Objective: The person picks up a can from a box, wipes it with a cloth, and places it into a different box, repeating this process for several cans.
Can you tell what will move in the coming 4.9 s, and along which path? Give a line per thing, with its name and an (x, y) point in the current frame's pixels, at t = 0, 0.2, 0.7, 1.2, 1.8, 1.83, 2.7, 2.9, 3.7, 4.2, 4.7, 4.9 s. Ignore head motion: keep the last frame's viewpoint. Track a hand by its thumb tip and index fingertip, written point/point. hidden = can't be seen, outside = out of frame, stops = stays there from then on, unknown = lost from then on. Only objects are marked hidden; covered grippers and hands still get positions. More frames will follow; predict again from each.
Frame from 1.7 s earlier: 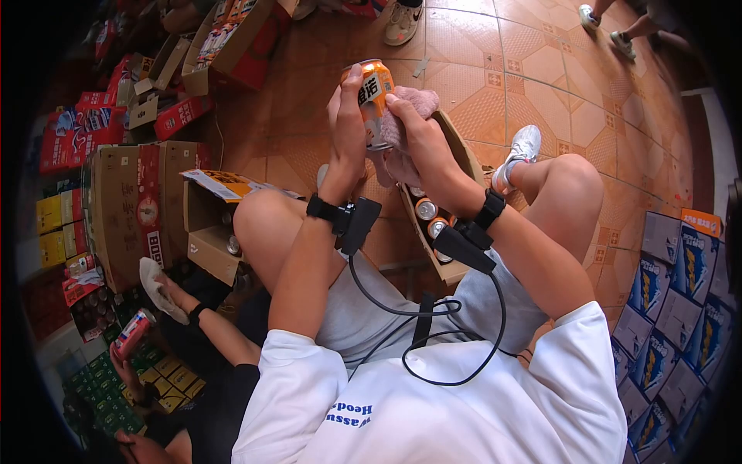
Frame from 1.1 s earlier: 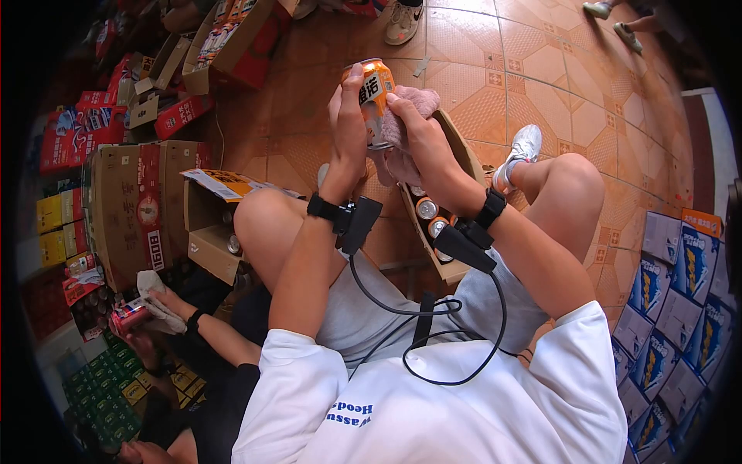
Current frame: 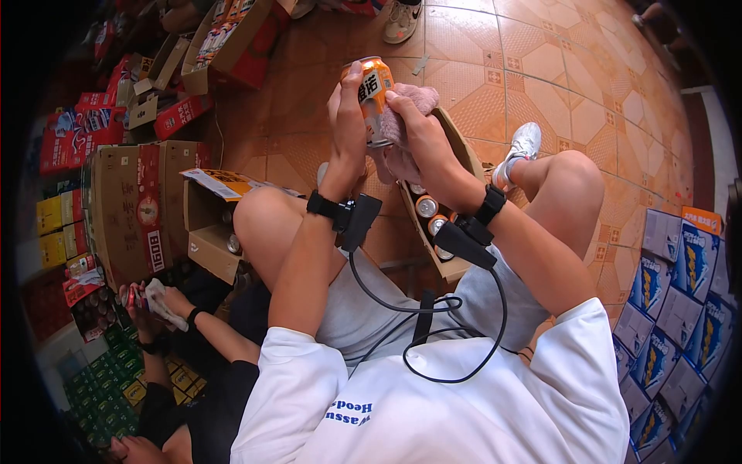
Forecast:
short orange drink can: (371, 100) (370, 100) (371, 100) (371, 100) (372, 100) (372, 100) (375, 94) (359, 89) (336, 87) (354, 93) (356, 89) (355, 81)
pink cloth: (405, 123) (404, 123) (404, 123) (403, 123) (403, 123) (403, 123) (405, 123) (397, 122) (396, 123) (388, 132) (390, 138) (403, 148)
left hand: (352, 66)/(378, 68) (352, 68)/(376, 69) (352, 68)/(378, 69) (351, 67)/(378, 69) (351, 67)/(378, 69) (352, 67)/(378, 69) (373, 68)/(378, 68) (363, 67)/(362, 61) (307, 63)/(329, 55) (322, 69)/(349, 63) (330, 63)/(354, 62) (327, 59)/(353, 55)
right hand: (394, 93)/(382, 115) (394, 93)/(381, 114) (395, 93)/(380, 113) (394, 92)/(383, 117) (394, 93)/(383, 116) (394, 93)/(383, 116) (404, 82)/(384, 97) (397, 85)/(378, 95) (385, 129)/(387, 123) (382, 153)/(389, 138) (383, 156)/(385, 146) (392, 131)/(381, 129)

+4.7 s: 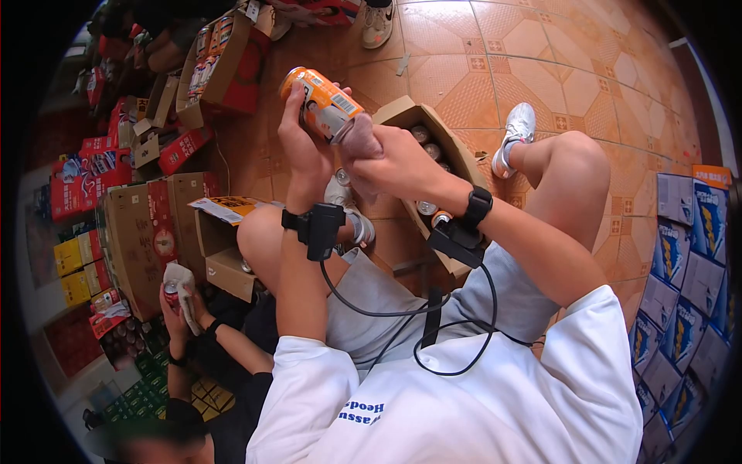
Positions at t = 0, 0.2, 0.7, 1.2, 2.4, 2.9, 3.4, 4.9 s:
short orange drink can: (322, 104) (319, 98) (330, 105) (389, 123) hidden hidden hidden hidden
tall orange can with blue stripes: (343, 176) (343, 176) (343, 176) (343, 176) (343, 176) (343, 176) (356, 174) (338, 119)
pink cloth: (361, 145) (372, 153) (357, 177) (407, 89) (439, 52) (420, 57) (398, 76) (384, 121)
left hand: (291, 86)/(317, 79) (286, 84)/(313, 73) (332, 87)/(318, 76) (405, 133)/(382, 109) (401, 140)/(402, 132) (350, 142)/(341, 140) (360, 186)/(343, 164) (292, 66)/(321, 71)
right hand: (355, 164)/(358, 154) (357, 139)/(350, 139) (376, 187)/(374, 175) (423, 117)/(418, 103) (464, 83)/(451, 69) (443, 83)/(436, 63) (423, 99)/(411, 83) (363, 97)/(352, 107)

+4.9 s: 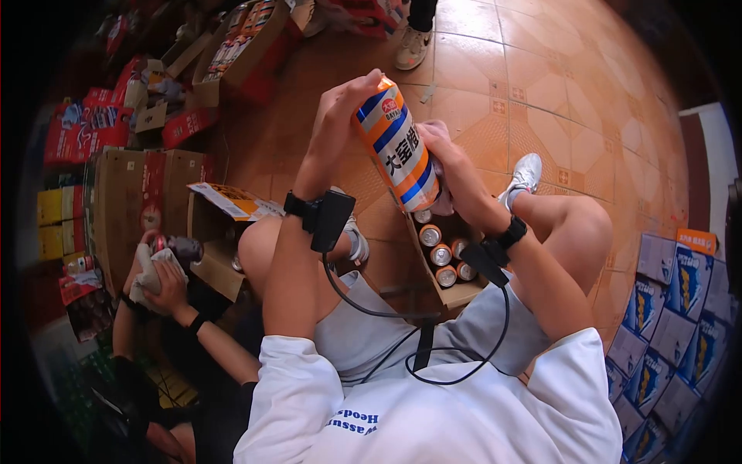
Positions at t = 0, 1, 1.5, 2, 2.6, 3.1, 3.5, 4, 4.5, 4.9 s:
tall orange can with blue stripes: (397, 145) (406, 128) (425, 138) (426, 128) (412, 119) (426, 129) (385, 114) (377, 114) (385, 114) (389, 118)
pink cloth: (436, 157) (438, 164) (451, 165) (449, 162) (420, 192) (456, 132) (412, 183) (408, 177) (401, 185) (399, 191)
left hand: (370, 77)/(389, 90) (410, 117)/(416, 109) (418, 127)/(432, 125) (430, 123)/(422, 110) (389, 103)/(423, 101) (419, 121)/(422, 113) (341, 88)/(383, 87) (342, 87)/(369, 88) (368, 90)/(385, 91) (387, 95)/(391, 94)
right hand: (425, 130)/(405, 134) (432, 130)/(414, 128) (458, 108)/(428, 111) (460, 110)/(437, 111) (442, 121)/(412, 122) (447, 117)/(433, 115) (405, 151)/(385, 159) (392, 183)/(393, 183) (385, 192)/(383, 195) (384, 200)/(386, 200)

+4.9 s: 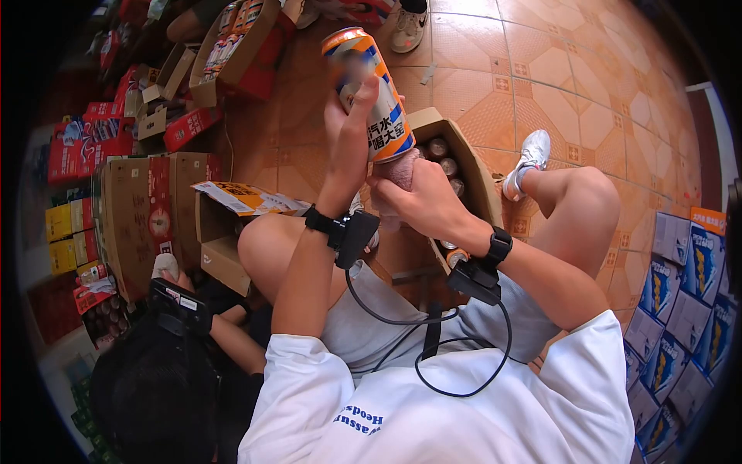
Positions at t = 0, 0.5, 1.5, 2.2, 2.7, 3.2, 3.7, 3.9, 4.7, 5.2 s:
tall orange can with blue stripes: (369, 97) (371, 101) (349, 95) (468, 166) (481, 187) hidden hidden hidden hidden (439, 219)
pink cloth: (395, 174) (386, 182) (407, 180) (494, 87) (543, 81) (553, 81) (556, 83) (556, 82) (558, 84) (542, 98)
left hand: (368, 75)/(377, 74) (374, 76)/(385, 82) (349, 80)/(361, 76) (465, 187)/(463, 152) (484, 201)/(474, 179) (474, 202)/(468, 188) (454, 209)/(456, 190) (453, 214)/(452, 202) (453, 214)/(448, 210) (468, 201)/(464, 194)
right hand: (380, 184)/(383, 184) (378, 198)/(388, 188) (400, 138)/(394, 141) (490, 58)/(490, 53) (543, 56)/(542, 59) (556, 57)/(548, 63) (555, 59)/(547, 76) (555, 62)/(546, 82) (558, 64)/(549, 85) (549, 60)/(545, 60)

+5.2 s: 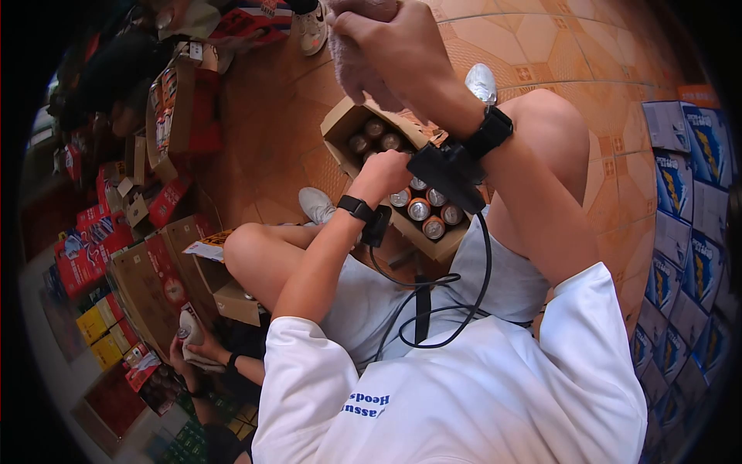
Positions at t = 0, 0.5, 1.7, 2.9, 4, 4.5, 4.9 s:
pink cloth: (356, 52) (374, 79) (307, 113) (272, 161) (273, 157) stops
left hand: (411, 170)/(406, 165) (372, 161)/(359, 159) (322, 143)/(312, 145) (349, 155)/(344, 136) (357, 164)/(347, 148) stops
right hand: (337, 12)/(333, 16) (347, 51)/(353, 50) (296, 116)/(295, 108) (288, 177)/(276, 162) (294, 169)/(280, 160) stops

